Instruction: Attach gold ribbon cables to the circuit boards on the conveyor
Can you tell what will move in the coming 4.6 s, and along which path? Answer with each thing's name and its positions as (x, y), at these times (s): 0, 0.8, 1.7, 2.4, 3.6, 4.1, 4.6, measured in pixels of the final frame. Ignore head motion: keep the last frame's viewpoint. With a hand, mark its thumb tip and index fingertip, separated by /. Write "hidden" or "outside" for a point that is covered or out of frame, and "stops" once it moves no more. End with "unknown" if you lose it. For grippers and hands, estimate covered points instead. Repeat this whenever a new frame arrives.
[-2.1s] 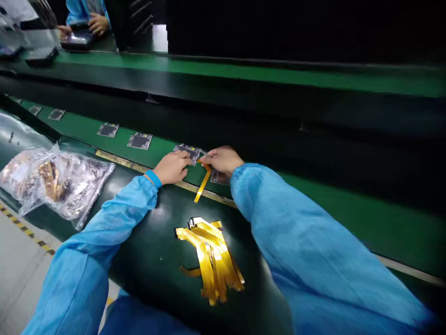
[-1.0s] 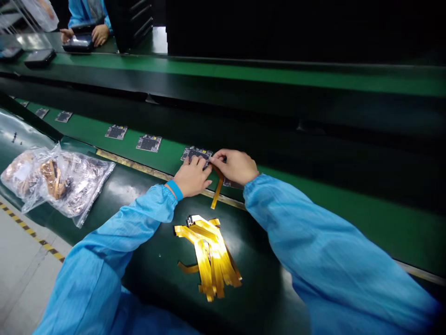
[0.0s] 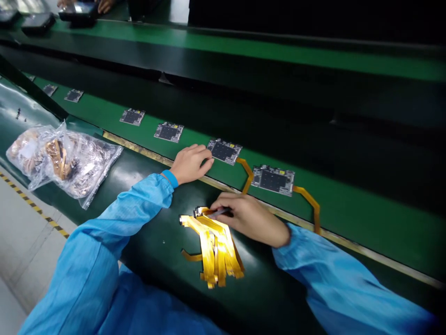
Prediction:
gold ribbon cable: hidden (228, 183) (218, 159) (232, 165) (255, 179) (349, 163) (349, 163)
thin metal tweezers: (217, 212) (226, 163) (203, 137) (210, 140) hidden (216, 200) (206, 202)
left hand: (211, 159)/(207, 161) (184, 139)/(185, 142) (181, 139)/(183, 142) (193, 154)/(198, 144) (214, 167)/(217, 149) (203, 159)/(200, 160) (190, 146)/(190, 151)
right hand: (211, 213)/(211, 214) (209, 163)/(211, 168) (198, 140)/(197, 141) (206, 142)/(203, 142) (221, 144)/(219, 149) (216, 201)/(212, 203) (203, 202)/(200, 207)

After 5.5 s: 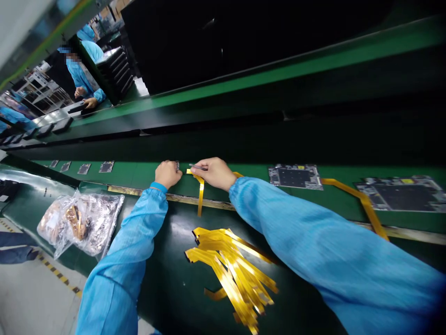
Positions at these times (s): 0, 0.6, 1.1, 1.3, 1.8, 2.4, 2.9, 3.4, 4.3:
gold ribbon cable: (201, 190) (193, 186) (199, 188) (201, 188) (205, 188) (215, 192) (226, 195) (232, 186) (232, 186)
thin metal tweezers: (198, 167) (192, 165) (194, 167) (197, 165) hidden hidden hidden (209, 220) (189, 204)
left hand: (177, 171)/(177, 172) (175, 176)/(178, 176) (179, 177)/(183, 176) (180, 178)/(184, 176) (196, 186)/(195, 174) (206, 188)/(201, 174) (213, 189)/(208, 175) (184, 184)/(186, 189) (185, 184)/(186, 189)
right hand: (190, 170)/(190, 173) (187, 168)/(188, 169) (193, 170)/(193, 171) (193, 169)/(193, 171) (197, 169)/(198, 172) (199, 165)/(199, 168) (209, 170)/(210, 172) (205, 224)/(205, 227) (173, 210)/(181, 215)

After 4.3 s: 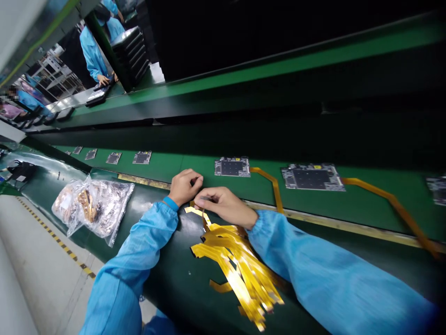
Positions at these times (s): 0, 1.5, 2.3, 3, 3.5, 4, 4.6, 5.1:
gold ribbon cable: (204, 216) (212, 200) (211, 201) (210, 201) (216, 206) (215, 200) (213, 192) (210, 181)
thin metal tweezers: (206, 198) (230, 185) (230, 181) (231, 181) (234, 181) (225, 174) (215, 167) (208, 159)
left hand: (200, 177)/(200, 183) (207, 181)/(209, 181) (210, 181)/(210, 183) (210, 182)/(210, 182) (210, 181)/(211, 182) (207, 181)/(208, 183) (185, 166)/(186, 169) (189, 164)/(190, 166)
right hand: (190, 202)/(196, 209) (210, 185)/(219, 189) (208, 185)/(221, 189) (207, 187)/(217, 188) (210, 186)/(215, 182) unknown

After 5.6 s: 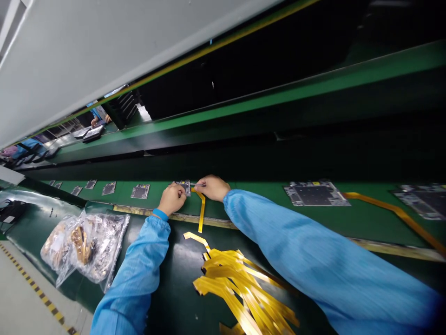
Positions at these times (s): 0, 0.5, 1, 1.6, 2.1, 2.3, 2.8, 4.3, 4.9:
gold ribbon cable: (203, 207) (211, 207) (215, 208) (223, 213) (230, 215) (233, 218) (260, 201) stops
gold ribbon cable: (204, 243) (204, 243) (204, 243) (204, 243) (204, 243) (204, 243) (199, 244) (199, 214) (203, 215)
thin metal tweezers: (199, 185) (202, 184) (208, 185) hidden hidden hidden (199, 238) (193, 193) (200, 192)
left hand: (181, 194)/(185, 196) (189, 201)/(192, 194) (207, 208)/(203, 193) (214, 208)/(207, 194) (193, 208)/(196, 204) (184, 225)/(184, 222) (183, 236)/(183, 234) (179, 197)/(182, 199) (183, 207)/(188, 203)
right hand: (194, 188)/(194, 189) (197, 188)/(198, 191) (203, 189)/(203, 191) (207, 187)/(206, 190) (213, 188)/(215, 191) (215, 189)/(217, 191) (198, 240)/(198, 239) (190, 196)/(191, 197) (196, 196)/(197, 198)

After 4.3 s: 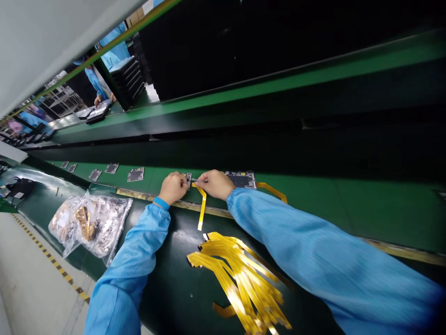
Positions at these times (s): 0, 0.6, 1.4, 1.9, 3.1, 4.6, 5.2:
gold ribbon cable: (203, 202) (208, 203) (222, 209) (231, 214) (300, 207) stops
thin metal tweezers: (199, 181) (205, 180) (215, 181) hidden (214, 229) (196, 174) (201, 174)
left hand: (183, 184)/(186, 186) (187, 194)/(192, 191) (211, 205)/(208, 189) (218, 206)/(215, 191) (183, 187)/(184, 191) (181, 185)/(184, 187) (184, 187)/(188, 189)
right hand: (195, 183)/(196, 185) (201, 184)/(202, 186) (208, 183)/(209, 184) (215, 184)/(216, 186) (207, 233)/(212, 235) (192, 178)/(193, 180) (197, 178)/(198, 181)

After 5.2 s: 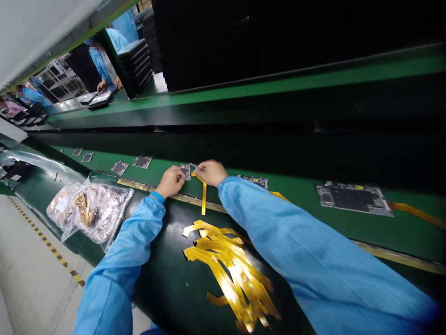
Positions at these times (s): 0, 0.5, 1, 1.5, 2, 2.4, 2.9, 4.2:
gold ribbon cable: (204, 191) (207, 190) (209, 191) (215, 193) (223, 194) (226, 195) (236, 200) (249, 191)
thin metal tweezers: (198, 167) (200, 166) (203, 166) (208, 168) (214, 168) (218, 170) hidden (220, 222)
left hand: (181, 179)/(184, 181) (183, 179)/(186, 181) (186, 179)/(189, 182) (190, 181)/(193, 184) (197, 184)/(201, 183) (214, 192)/(213, 178) (221, 194)/(217, 182) (197, 226)/(198, 221)
right hand: (194, 171)/(194, 174) (197, 171)/(197, 174) (201, 171)/(200, 174) (204, 173)/(205, 177) (209, 174)/(210, 177) (213, 174)/(214, 178) (215, 174)/(215, 176) (222, 224)/(222, 227)

